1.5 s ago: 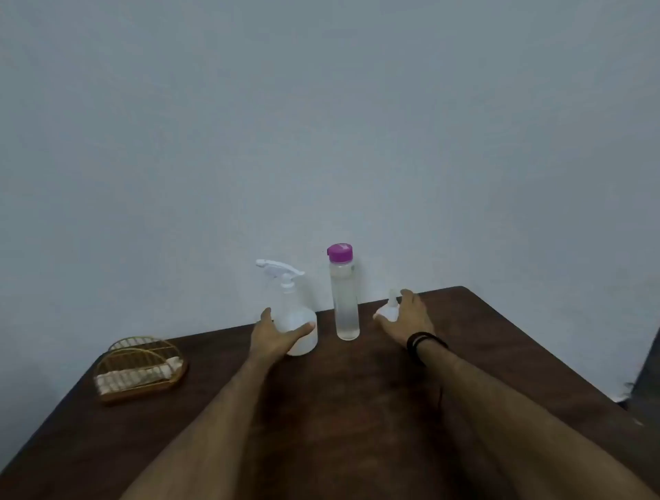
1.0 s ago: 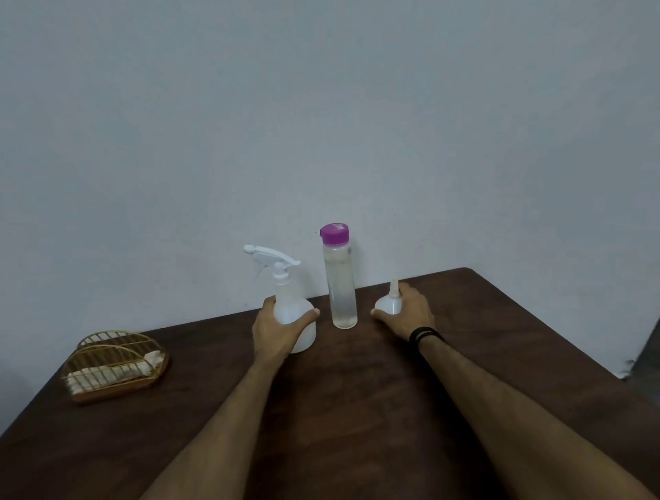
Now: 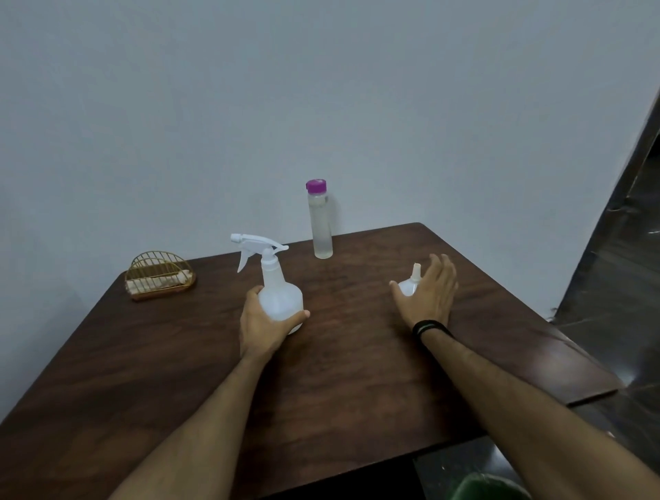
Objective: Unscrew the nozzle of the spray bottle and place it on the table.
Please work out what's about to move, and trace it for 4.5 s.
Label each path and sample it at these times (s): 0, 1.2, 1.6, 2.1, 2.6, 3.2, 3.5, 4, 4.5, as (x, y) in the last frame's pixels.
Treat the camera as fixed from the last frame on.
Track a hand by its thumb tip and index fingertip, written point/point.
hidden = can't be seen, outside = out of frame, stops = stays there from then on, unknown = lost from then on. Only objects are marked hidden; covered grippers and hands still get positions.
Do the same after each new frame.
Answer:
white spray bottle body: (280, 300) (273, 270) (275, 281) (286, 308) (285, 316) (294, 311) (298, 309) stops
white trigger spray nozzle with tube: (260, 245) (256, 223) (256, 230) (266, 250) (267, 254) (270, 255) (273, 254) (277, 250) (277, 246)
clear water bottle: (321, 225) (321, 224) (337, 245) (352, 270) (356, 279) stops
purple bottle cap: (317, 186) (318, 188) (335, 204) (349, 221) (353, 227) stops
left hand: (308, 312)/(264, 287) (295, 281)/(257, 259) (298, 292)/(260, 268) (312, 322)/(269, 291) (300, 310)/(263, 292) (282, 270)/(287, 275) (295, 266)/(284, 265) (297, 271)/(282, 270) (301, 262)/(286, 264)
right hand: (392, 284)/(431, 260) (309, 246)/(327, 236) (322, 269)/(341, 257) (334, 299)/(354, 279) (341, 293)/(375, 273) (270, 323)/(285, 289) (274, 322)/(290, 289) (272, 321)/(295, 287) (272, 320)/(297, 284)

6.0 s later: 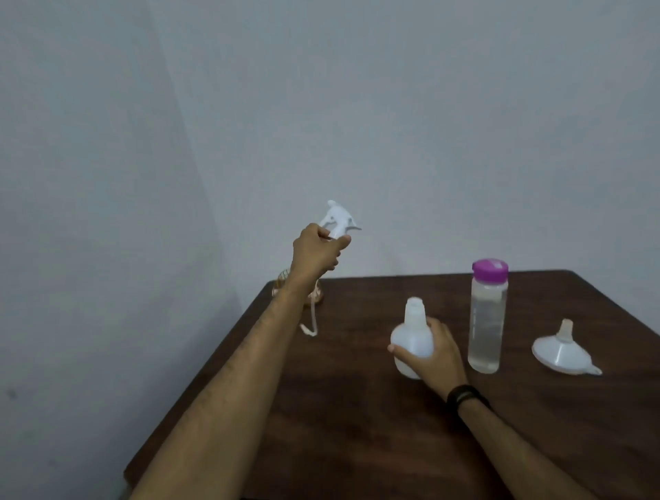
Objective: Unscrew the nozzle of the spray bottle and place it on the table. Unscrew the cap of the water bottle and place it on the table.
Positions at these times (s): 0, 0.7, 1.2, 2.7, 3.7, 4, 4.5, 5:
white trigger spray nozzle with tube: (338, 220) (340, 342) (352, 345) stops
clear water bottle: (487, 326) (487, 326) (487, 326) (485, 316) (486, 315) (485, 311) (489, 313) (490, 314)
purple bottle cap: (490, 270) (490, 270) (490, 270) (494, 266) (493, 268) (477, 235) (353, 352) (346, 361)
left hand: (345, 236)/(330, 237) (340, 342)/(318, 346) (386, 292)/(372, 290) (520, 274)/(486, 244) (495, 282)/(516, 264) (496, 240)/(480, 232) (361, 361)/(351, 340) (384, 355)/(345, 327)
right hand: (390, 350)/(417, 320) (390, 346)/(419, 318) (428, 330)/(451, 316) (462, 331)/(494, 309) (462, 332)/(494, 309) (463, 333)/(494, 310) (463, 335)/(509, 311) (494, 332)/(522, 320)

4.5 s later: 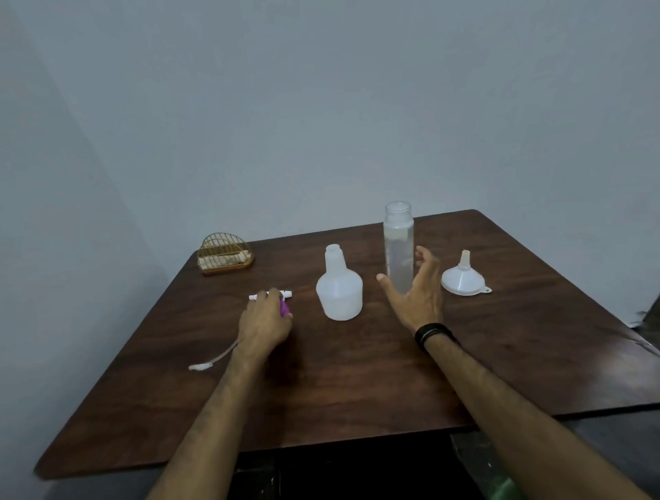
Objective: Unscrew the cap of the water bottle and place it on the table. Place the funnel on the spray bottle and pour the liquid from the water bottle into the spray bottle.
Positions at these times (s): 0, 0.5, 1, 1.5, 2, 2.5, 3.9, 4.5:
clear water bottle: (399, 253) (398, 253) (398, 253) (398, 253) (398, 253) (398, 253) (391, 254) (382, 219)
purple bottle cap: (283, 308) (276, 317) (269, 325) stops
white plastic funnel: (464, 278) (464, 278) (455, 280) (420, 296) (343, 271) (315, 229) (334, 232) (334, 232)
left hand: (290, 315)/(279, 297) (309, 306)/(270, 285) (361, 280)/(325, 254) (370, 305)/(344, 272) (379, 296)/(329, 261) (339, 232)/(302, 219) (355, 247)/(322, 218) (354, 236)/(319, 217)
right hand: (379, 276)/(418, 249) (403, 269)/(428, 255) (451, 274)/(448, 259) (440, 292)/(438, 284) (364, 279)/(360, 267) (354, 269)/(355, 254) (371, 249)/(386, 224) (379, 228)/(376, 205)

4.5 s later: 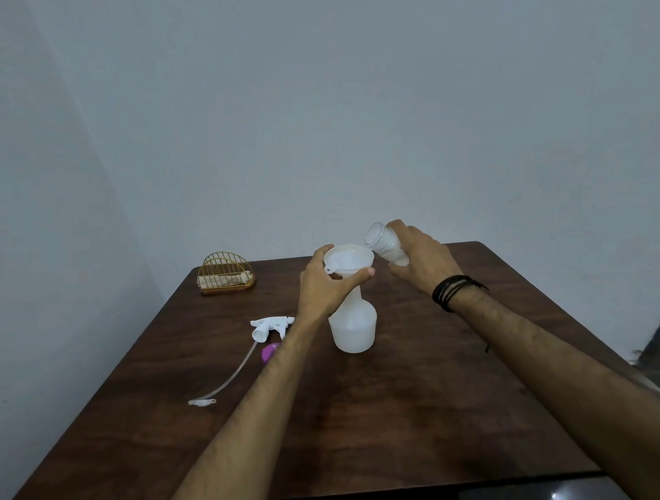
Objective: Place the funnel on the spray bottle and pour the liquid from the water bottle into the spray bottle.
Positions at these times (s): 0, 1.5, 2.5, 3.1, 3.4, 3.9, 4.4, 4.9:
clear water bottle: (397, 250) (423, 237) (428, 230) (427, 229) stops
right hand: (393, 259)/(391, 236) (413, 240)/(386, 219) (418, 235)/(388, 215) (420, 232)/(387, 215) (418, 230)/(387, 214) stops

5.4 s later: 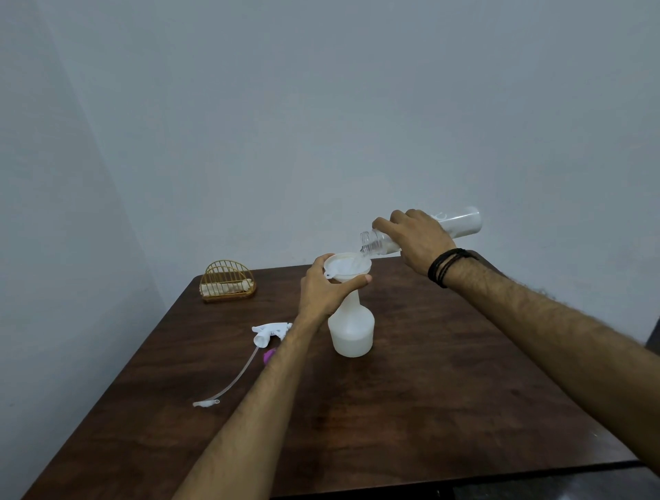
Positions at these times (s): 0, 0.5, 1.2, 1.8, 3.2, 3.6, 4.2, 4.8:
clear water bottle: (422, 231) (421, 228) (415, 221) (406, 214) (429, 292) (436, 290) stops
white plastic funnel: (348, 267) (347, 267) (348, 267) (348, 268) (347, 264) (345, 263) (339, 260) (379, 253)
left hand: (368, 275)/(333, 254) (367, 274)/(332, 253) (369, 274)/(335, 254) (367, 273)/(333, 253) (367, 271)/(334, 251) (364, 269)/(334, 251) (360, 265)/(333, 253) (355, 314)/(329, 278)
right hand: (412, 236)/(383, 225) (412, 233)/(382, 223) (406, 228)/(376, 222) (394, 229)/(370, 227) (402, 286)/(427, 259) (406, 276)/(455, 246) (337, 281)/(343, 270) (375, 268)/(387, 241)

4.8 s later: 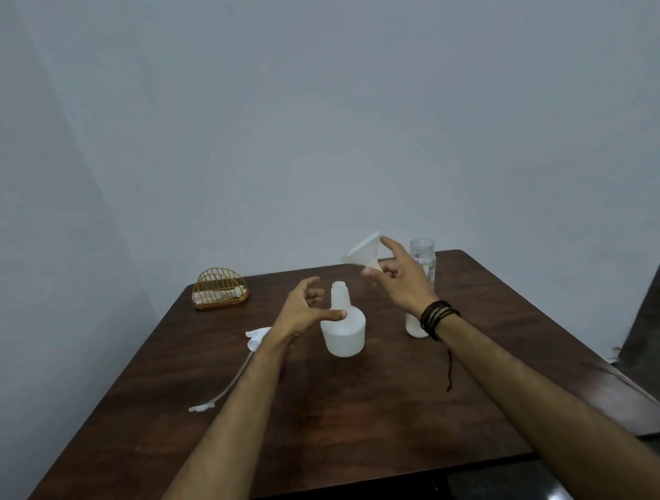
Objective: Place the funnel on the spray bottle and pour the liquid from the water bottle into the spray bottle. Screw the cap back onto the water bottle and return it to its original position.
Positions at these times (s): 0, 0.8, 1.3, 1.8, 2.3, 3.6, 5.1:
purple bottle cap: (263, 360) (263, 360) (279, 340) (294, 319) (397, 238) (421, 249) (416, 247)
white plastic funnel: (366, 254) (449, 353) (454, 349) stops
left hand: (345, 314)/(320, 280) (332, 347)/(304, 311) (287, 369)/(279, 345) (306, 321)/(291, 312) (409, 244)/(395, 232) (446, 251)/(447, 223) (331, 243)/(326, 245)
right hand: (363, 268)/(373, 243) (447, 338)/(456, 335) (368, 333)/(373, 315) (388, 302)/(405, 282) (399, 274)/(418, 255) (399, 279)/(413, 256) (396, 283)/(423, 256)

